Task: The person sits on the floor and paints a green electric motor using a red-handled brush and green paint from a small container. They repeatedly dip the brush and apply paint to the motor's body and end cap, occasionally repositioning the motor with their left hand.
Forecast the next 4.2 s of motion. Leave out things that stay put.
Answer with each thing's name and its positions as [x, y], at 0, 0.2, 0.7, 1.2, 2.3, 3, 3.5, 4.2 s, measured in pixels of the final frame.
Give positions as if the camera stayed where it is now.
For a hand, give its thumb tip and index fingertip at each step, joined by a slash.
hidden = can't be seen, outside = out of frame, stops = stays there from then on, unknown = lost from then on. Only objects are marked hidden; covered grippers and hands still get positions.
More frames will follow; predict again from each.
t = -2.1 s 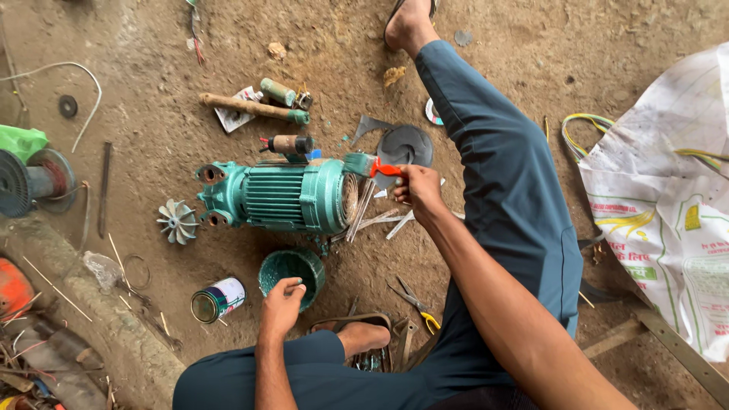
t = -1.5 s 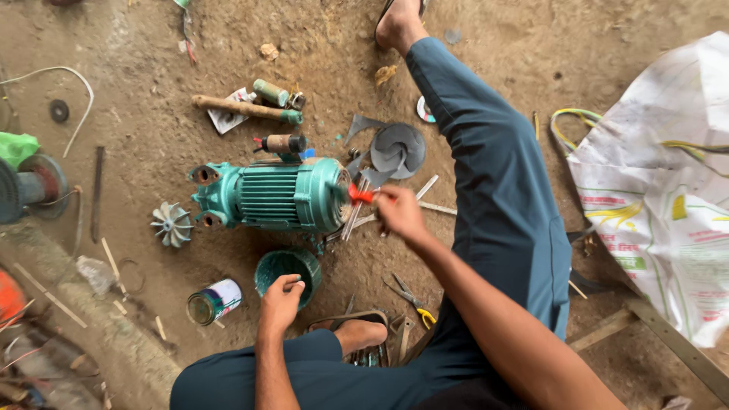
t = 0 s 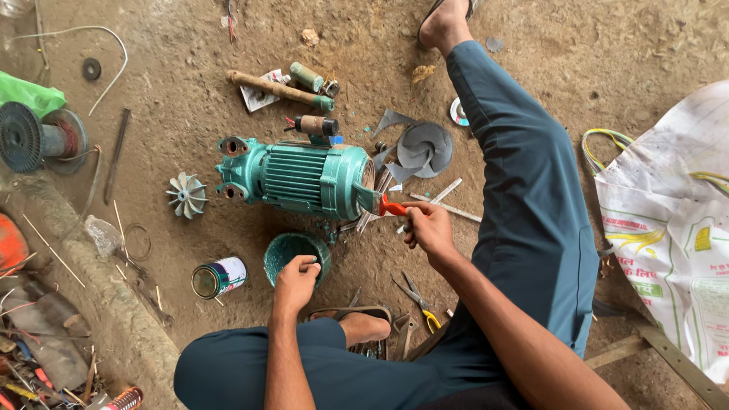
red-handled paint brush: [384, 205] [388, 201] [385, 205] [381, 213] [386, 212] [386, 209] [387, 223] [380, 207]
right hand: [412, 209]/[402, 205] [414, 208]/[405, 204] [411, 211]/[401, 207] [403, 216]/[394, 210] [410, 214]/[400, 210] [411, 214]/[402, 208] [408, 224]/[399, 222] [406, 210]/[396, 204]

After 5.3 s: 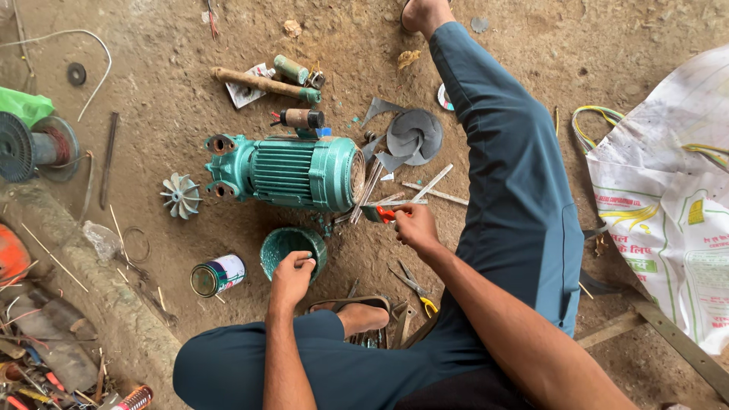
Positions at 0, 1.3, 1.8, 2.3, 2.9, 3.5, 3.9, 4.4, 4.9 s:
red-handled paint brush: [383, 214] [382, 178] [376, 204] [375, 214] [376, 216] [371, 199] [378, 201] [378, 217] [376, 214]
right hand: [397, 213]/[392, 209] [407, 190]/[398, 183] [402, 210]/[391, 204] [396, 216]/[388, 211] [393, 219]/[389, 213] [391, 205]/[385, 199] [399, 207]/[391, 202] [396, 218]/[389, 214] [394, 218]/[388, 212]

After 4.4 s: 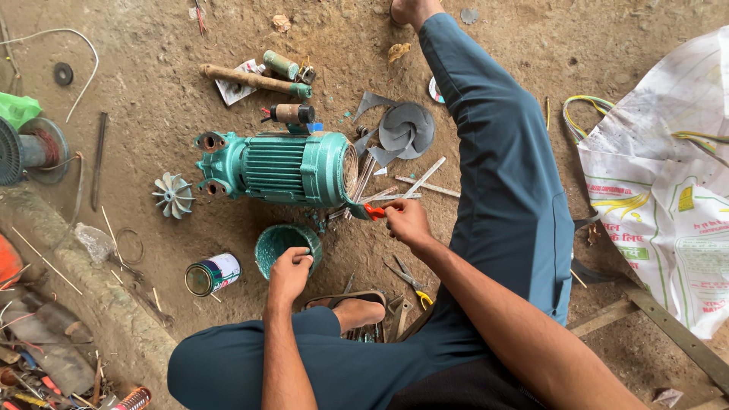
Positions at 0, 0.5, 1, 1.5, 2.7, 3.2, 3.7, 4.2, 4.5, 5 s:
red-handled paint brush: [371, 211] [369, 208] [363, 195] [366, 201] [372, 204] [367, 198] [378, 172] [374, 165] [303, 229] [270, 249]
left hand: [309, 257]/[305, 249] [308, 256]/[305, 247] [309, 255]/[306, 247] [309, 256]/[306, 247] [309, 256]/[307, 248] [310, 255]/[307, 247] [308, 258]/[306, 249] [290, 257]/[287, 247] [194, 283]/[193, 274] [236, 263]/[242, 263]
right hand: [390, 211]/[383, 207] [387, 211]/[381, 206] [387, 198]/[377, 194] [391, 203]/[383, 200] [393, 202]/[387, 200] [393, 197]/[383, 195] [387, 179]/[384, 174] [395, 174]/[388, 170] [327, 232]/[322, 227] [286, 259]/[276, 250]

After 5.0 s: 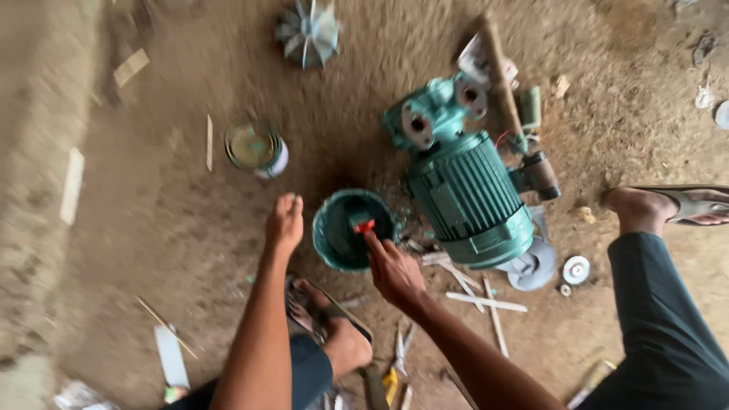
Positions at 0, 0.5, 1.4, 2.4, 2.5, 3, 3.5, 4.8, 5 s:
red-handled paint brush: [363, 228] [364, 258] [424, 299] [541, 277] [555, 275] [530, 291] [499, 306] [513, 301] [522, 280]
small green paint pot: [354, 230] [356, 233] [400, 289] stops
left hand: [305, 188]/[296, 185] [318, 184]/[320, 190] [372, 216]/[352, 210] [406, 242]/[393, 225] [403, 244]/[389, 227] [403, 249]/[390, 232] [406, 253]/[393, 236] [406, 258]/[397, 241] [405, 258]/[396, 241]
right hand: [370, 257]/[367, 235] [369, 276]/[368, 269] [438, 315]/[431, 305] [556, 284]/[540, 272] [571, 282]/[556, 270] [534, 310]/[530, 294] [503, 329]/[498, 313] [520, 316]/[512, 306] [525, 295]/[519, 283]

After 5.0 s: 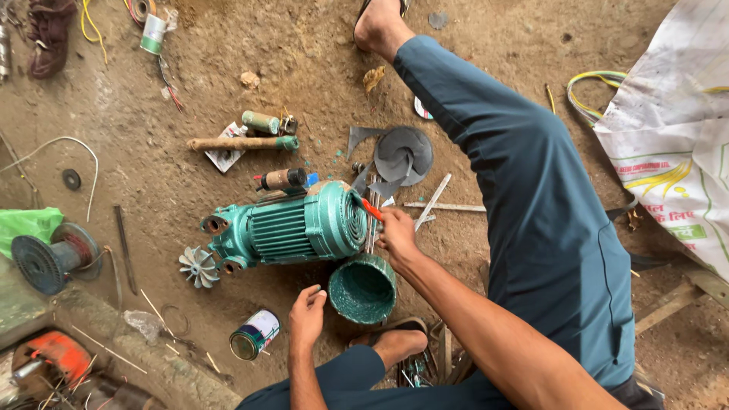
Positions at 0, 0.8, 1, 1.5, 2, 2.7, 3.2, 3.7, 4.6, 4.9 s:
red-handled paint brush: [368, 206] [386, 236] [375, 215] [383, 267] [377, 225] [390, 215] [364, 202] [388, 225] [378, 203] [338, 130]
left hand: [322, 292]/[318, 285] [325, 288]/[319, 280] [324, 290]/[319, 282] [326, 289]/[321, 281] [325, 293]/[320, 285] [324, 291]/[319, 283] [325, 292]/[320, 284] [325, 292]/[321, 284] [360, 268]/[359, 262] [405, 186]/[375, 166]
right hand: [381, 210]/[375, 204] [403, 244]/[396, 237] [393, 227]/[386, 220] [399, 278]/[390, 268] [387, 225]/[383, 221] [408, 214]/[401, 214] [376, 204]/[370, 199] [400, 228]/[394, 222] [403, 219]/[395, 212] [376, 143]/[366, 136]

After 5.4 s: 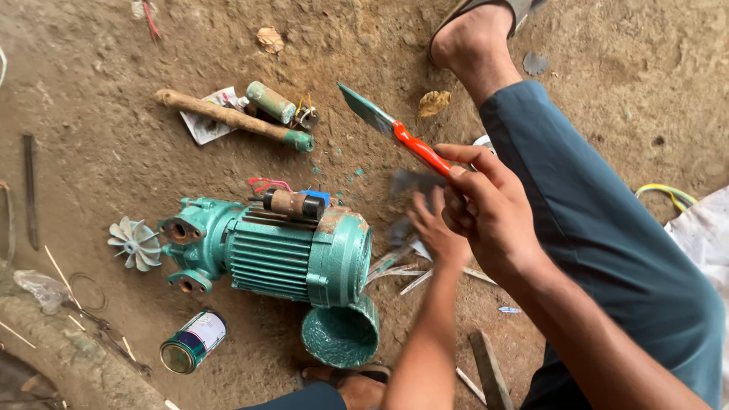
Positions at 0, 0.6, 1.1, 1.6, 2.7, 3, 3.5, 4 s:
red-handled paint brush: [404, 136] [410, 229] [388, 282] [392, 290] [391, 301] [394, 273] [375, 313] [406, 313]
grey sandpaper discs: [419, 199] [491, 267] stops
grey sandpaper offcut: [403, 182] [463, 300] stops
left hand: [478, 216]/[432, 179] [490, 330]/[485, 321] [422, 368]/[419, 364] [423, 372]/[421, 361] [429, 371]/[422, 365] [424, 372]/[420, 358] [432, 381]/[427, 370] [430, 389]/[420, 382]
right hand: [458, 175]/[442, 157] [425, 237]/[420, 228] [399, 287]/[394, 279] [404, 295]/[397, 287] [399, 314]/[396, 298] [406, 277]/[401, 265] [393, 332]/[386, 316] [415, 330]/[410, 317]

